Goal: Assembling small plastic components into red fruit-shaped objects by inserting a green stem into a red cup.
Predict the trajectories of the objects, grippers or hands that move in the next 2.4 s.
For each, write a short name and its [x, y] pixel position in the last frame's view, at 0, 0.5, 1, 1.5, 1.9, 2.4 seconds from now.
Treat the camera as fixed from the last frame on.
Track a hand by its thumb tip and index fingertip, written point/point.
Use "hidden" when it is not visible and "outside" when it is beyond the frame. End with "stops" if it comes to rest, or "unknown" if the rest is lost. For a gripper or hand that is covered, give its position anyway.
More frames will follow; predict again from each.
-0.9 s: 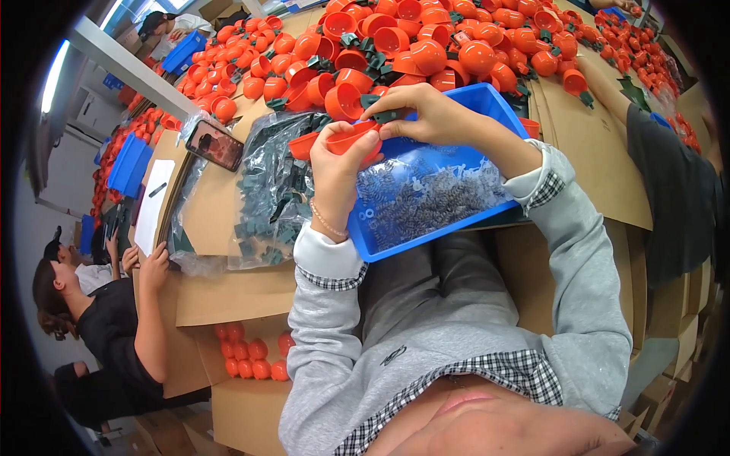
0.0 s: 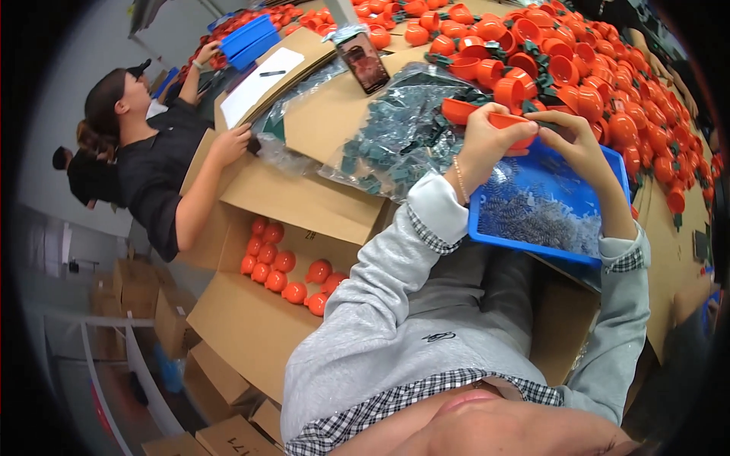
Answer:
red plastic cup: [512, 129] [605, 91] [585, 102] stops
red plastic cup: hidden hidden [285, 256] [287, 254] [496, 178] [526, 150]
left hand: [533, 124]/[517, 113] [356, 164]/[362, 159] [299, 248]/[276, 249] [286, 244]/[296, 238] [477, 151]/[505, 154] [530, 121]/[536, 134]
right hand: [544, 134]/[531, 118] [618, 100]/[607, 90] [565, 166]/[562, 163] [574, 167]/[571, 162] [574, 191]/[574, 178] [588, 210]/[586, 198]

